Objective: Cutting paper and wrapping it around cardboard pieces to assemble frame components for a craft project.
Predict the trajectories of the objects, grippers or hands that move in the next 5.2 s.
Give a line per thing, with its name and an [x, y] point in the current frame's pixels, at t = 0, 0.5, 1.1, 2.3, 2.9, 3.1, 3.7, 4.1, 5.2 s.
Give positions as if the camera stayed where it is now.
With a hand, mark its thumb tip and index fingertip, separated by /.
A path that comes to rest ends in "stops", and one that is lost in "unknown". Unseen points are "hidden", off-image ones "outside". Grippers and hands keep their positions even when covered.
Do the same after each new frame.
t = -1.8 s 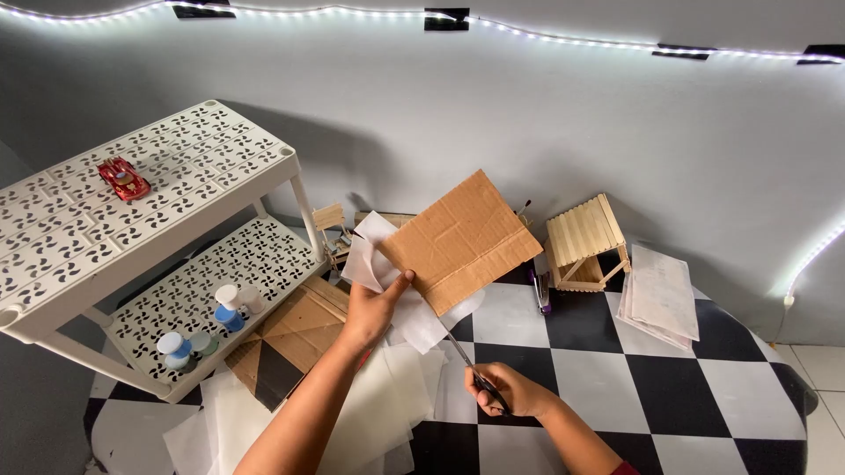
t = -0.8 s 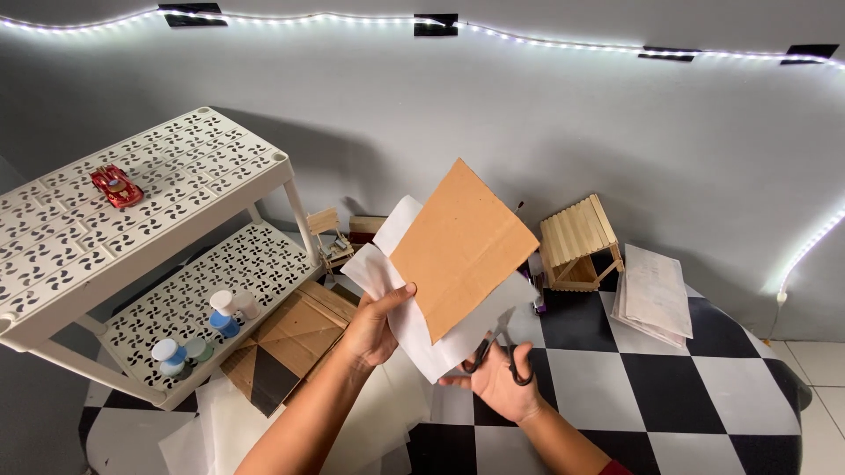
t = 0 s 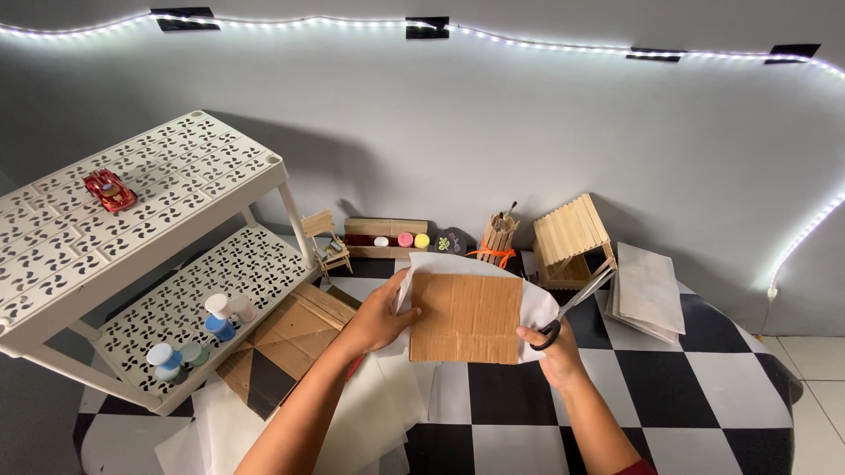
brown cardboard rectangle: [465, 318] [471, 319] [490, 301] [436, 277] [364, 242] [382, 249] [400, 260] [398, 259] [464, 349]
thin white paper sheet: [470, 274] [474, 275] [438, 294] [443, 315] [370, 289] [387, 297] [400, 304] [398, 305] [461, 369]
black-handled scissors: [562, 314] [561, 320] [567, 325] [552, 333] [456, 378] [458, 379] [468, 375] [465, 373] [537, 325]
left hand: [424, 312]/[425, 265] [430, 313]/[430, 272] [369, 323]/[446, 293] [424, 306]/[417, 292] [370, 279]/[362, 269] [386, 287]/[376, 274] [399, 294]/[384, 279] [398, 294]/[382, 280] [426, 347]/[432, 313]
right hand: [510, 331]/[525, 297] [510, 330]/[537, 299] [519, 324]/[532, 300] [517, 331]/[524, 320] [459, 406]/[446, 402] [462, 404]/[447, 401] [469, 394]/[456, 395] [463, 390]/[459, 395] [477, 346]/[461, 315]

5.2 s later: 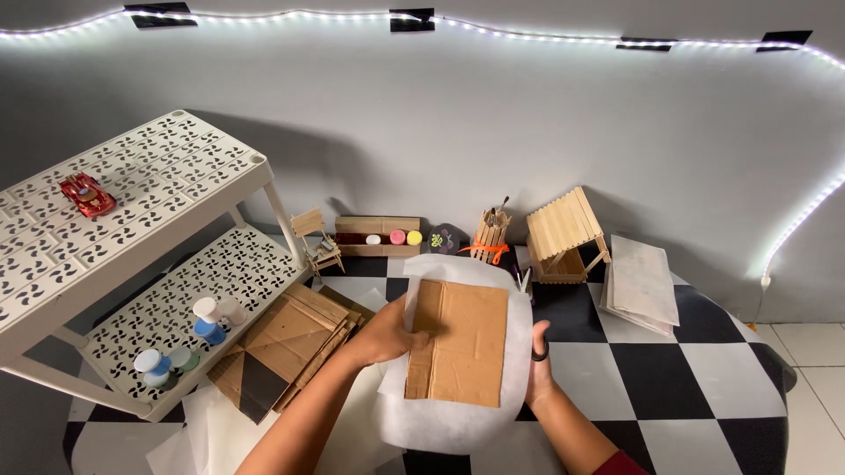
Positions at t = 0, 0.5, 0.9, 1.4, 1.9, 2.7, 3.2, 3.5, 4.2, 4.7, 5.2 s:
brown cardboard rectangle: [458, 343] [458, 319] [502, 287] [465, 281] [403, 224] [446, 247] [441, 245] [407, 220] [438, 368] [439, 347] [465, 338]
thin white paper sheet: [456, 363] [436, 348] [450, 325] [428, 328] [371, 297] [391, 304] [387, 300] [363, 285] [405, 364] [399, 342] [406, 309]
black-handled scissors: [531, 317] [526, 316] [554, 325] [510, 334] [461, 368] [455, 370] [458, 373] [453, 377] [498, 313] [508, 303] [506, 285]
left hand: [420, 342]/[426, 307] [409, 309]/[418, 293] [372, 310]/[448, 299] [420, 302]/[399, 275] [369, 264]/[348, 251] [401, 281]/[377, 251] [398, 279]/[385, 259] [370, 260]/[350, 242] [397, 337]/[411, 298] [396, 328]/[403, 292] [410, 315]/[415, 288]
right hand: [470, 340]/[454, 309] [481, 338]/[497, 313] [511, 317]/[527, 295] [477, 333]/[475, 328] [462, 385]/[460, 391] [451, 395]/[464, 396] [461, 392]/[461, 394] [461, 405]/[466, 374] [508, 341]/[511, 325] [515, 327]/[522, 318] [519, 289]/[488, 292]

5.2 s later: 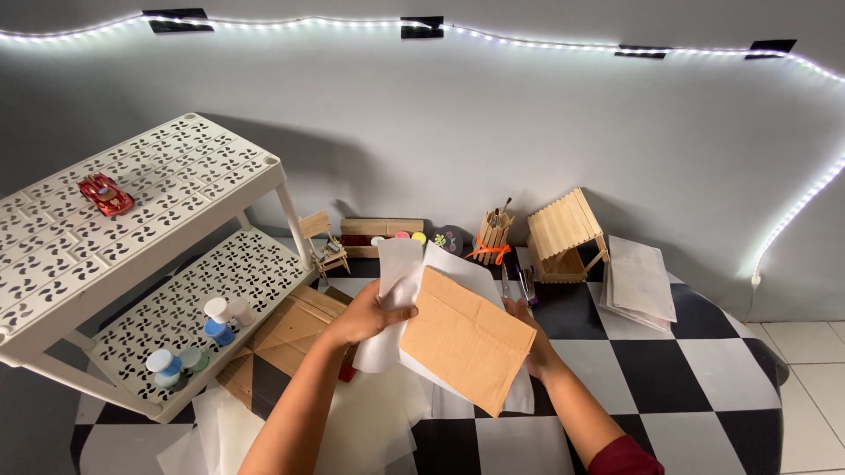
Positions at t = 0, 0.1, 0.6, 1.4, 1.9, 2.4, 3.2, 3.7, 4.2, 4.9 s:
brown cardboard rectangle: [467, 339] [466, 338] [437, 324] [440, 317] [443, 316] [449, 316] [450, 331] [449, 322] [449, 315] [448, 303]
thin white paper sheet: [409, 311] [406, 312] [437, 330] [440, 321] [441, 320] [444, 317] [428, 332] [425, 328] stops
left hand: [414, 316]/[419, 290] [410, 316]/[412, 287] [390, 313]/[390, 280] [393, 311]/[393, 277] [398, 311]/[395, 278] [389, 260]/[383, 277] [422, 330]/[419, 321] [431, 330]/[421, 306] [435, 329]/[424, 303] [418, 308]/[421, 302]
right hand: [519, 291]/[488, 295] [511, 296]/[485, 292] [503, 308]/[513, 275] [484, 312]/[517, 269] [481, 314]/[514, 272] [486, 313]/[518, 276] [478, 317]/[508, 275] [479, 309]/[514, 284] [459, 324]/[470, 297] [433, 353]/[431, 317]

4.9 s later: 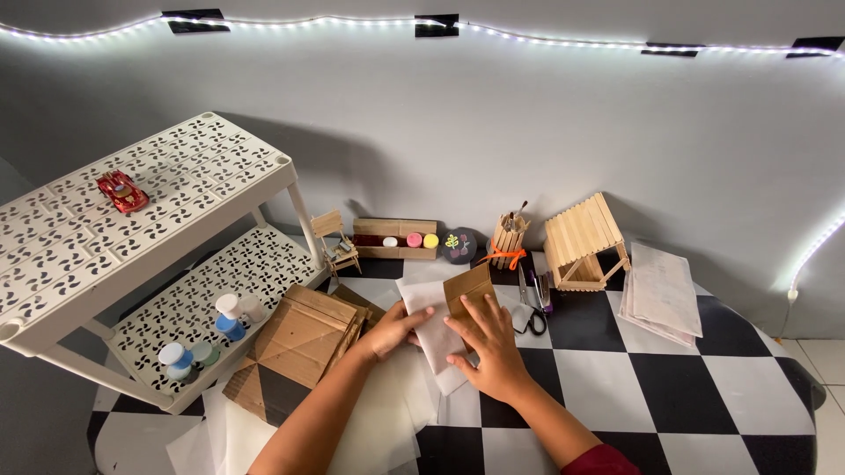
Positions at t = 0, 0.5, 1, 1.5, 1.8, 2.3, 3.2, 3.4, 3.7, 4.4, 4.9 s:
brown cardboard rectangle: [463, 306] [460, 309] [459, 311] [459, 312] [460, 310] [469, 291] [451, 269] [442, 261] [439, 256] [419, 245] [414, 244]
thin white paper sheet: [434, 330] [436, 331] [433, 331] [432, 333] [430, 332] [437, 319] [437, 307] [431, 299] [430, 296] [418, 286] [418, 288]
purple stapler: [543, 293] [543, 293] [543, 293] [543, 293] [543, 293] [543, 293] [542, 298] [543, 296] [544, 296] [503, 302] [462, 343]
left hand: [433, 310]/[436, 304] [418, 293]/[432, 310] [421, 301]/[433, 301] [438, 303]/[437, 301] [442, 313]/[441, 302] [444, 303]/[443, 309] [426, 287]/[425, 297] [418, 281]/[423, 299] [415, 283]/[425, 295] [402, 273]/[416, 302] [401, 284]/[408, 279]
right hand: [447, 356]/[446, 319] [447, 365]/[443, 324] [451, 363]/[445, 324] [453, 361]/[444, 325] [454, 360]/[445, 325] [465, 333]/[462, 304] [534, 300]/[534, 290] [532, 301]/[539, 291] [535, 303]/[553, 307] [512, 306]/[504, 296] [469, 334]/[446, 328]

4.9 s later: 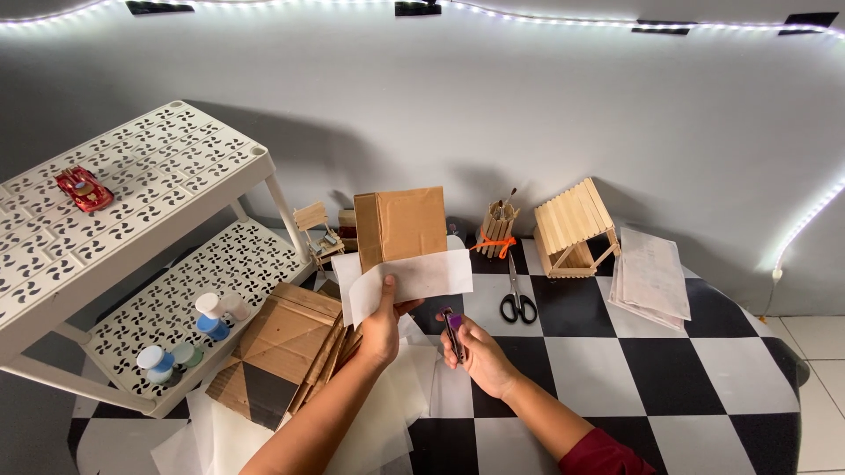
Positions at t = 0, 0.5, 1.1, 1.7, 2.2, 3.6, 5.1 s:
brown cardboard rectangle: [401, 235] [428, 250] [446, 259] [449, 260] [435, 256] [464, 250] [479, 259]
thin white paper sheet: [407, 280] [429, 295] [442, 304] [444, 305] [434, 301] [469, 289] [476, 301]
purple stapler: [453, 335] [455, 337] [461, 341] [467, 343] [470, 348] [459, 350] [494, 337]
left hand: [389, 276]/[396, 270] [409, 290]/[416, 288] [421, 295]/[440, 315] [426, 298]/[437, 303] [419, 293]/[423, 295] [441, 304]/[437, 305] [449, 306]/[439, 299]
right hand: [460, 325]/[437, 320] [461, 325]/[451, 330] [470, 318]/[449, 325] [470, 317]/[464, 331] [458, 327]/[468, 344] [453, 327]/[448, 329] [507, 294]/[494, 304]

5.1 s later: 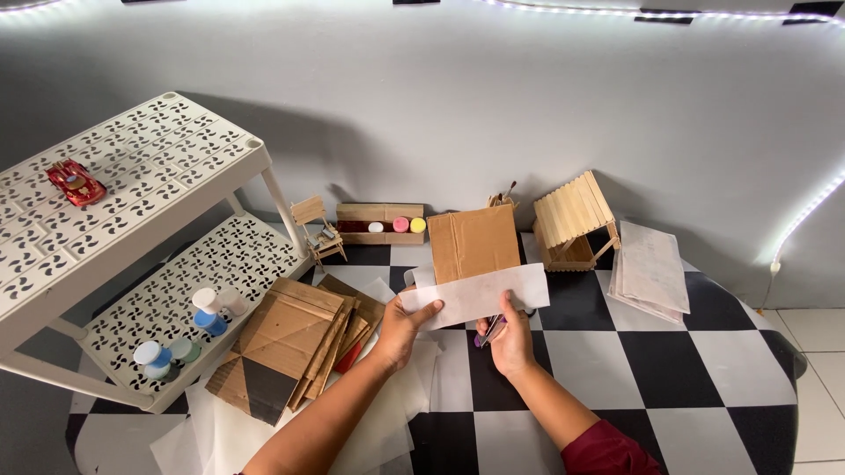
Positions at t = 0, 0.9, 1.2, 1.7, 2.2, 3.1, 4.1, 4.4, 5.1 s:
brown cardboard rectangle: [475, 253] [473, 254] [476, 256] [472, 255] [465, 248] [464, 312] [478, 268] [469, 269] [457, 262]
thin white paper sheet: [473, 296] [476, 293] [477, 296] [482, 295] [471, 291] [443, 330] [476, 256] [474, 256] [459, 254]
purple stapler: [490, 331] [464, 343] [463, 346] [465, 345] [482, 321] hidden hidden hidden [477, 314]
left hand: [445, 301]/[435, 293] [460, 311]/[448, 301] [456, 314]/[445, 302] [461, 314]/[449, 298] [433, 298]/[425, 272] [404, 302]/[412, 267] [425, 311]/[432, 281] [449, 304]/[440, 295] [426, 288]/[423, 287]
right hand: [503, 288]/[491, 298] [448, 322]/[447, 325] [443, 322]/[445, 326] [448, 323]/[446, 331] [474, 309]/[481, 297] [515, 286]/[500, 281] [488, 295]/[488, 300] [477, 296]/[470, 304] [499, 287]/[496, 297]

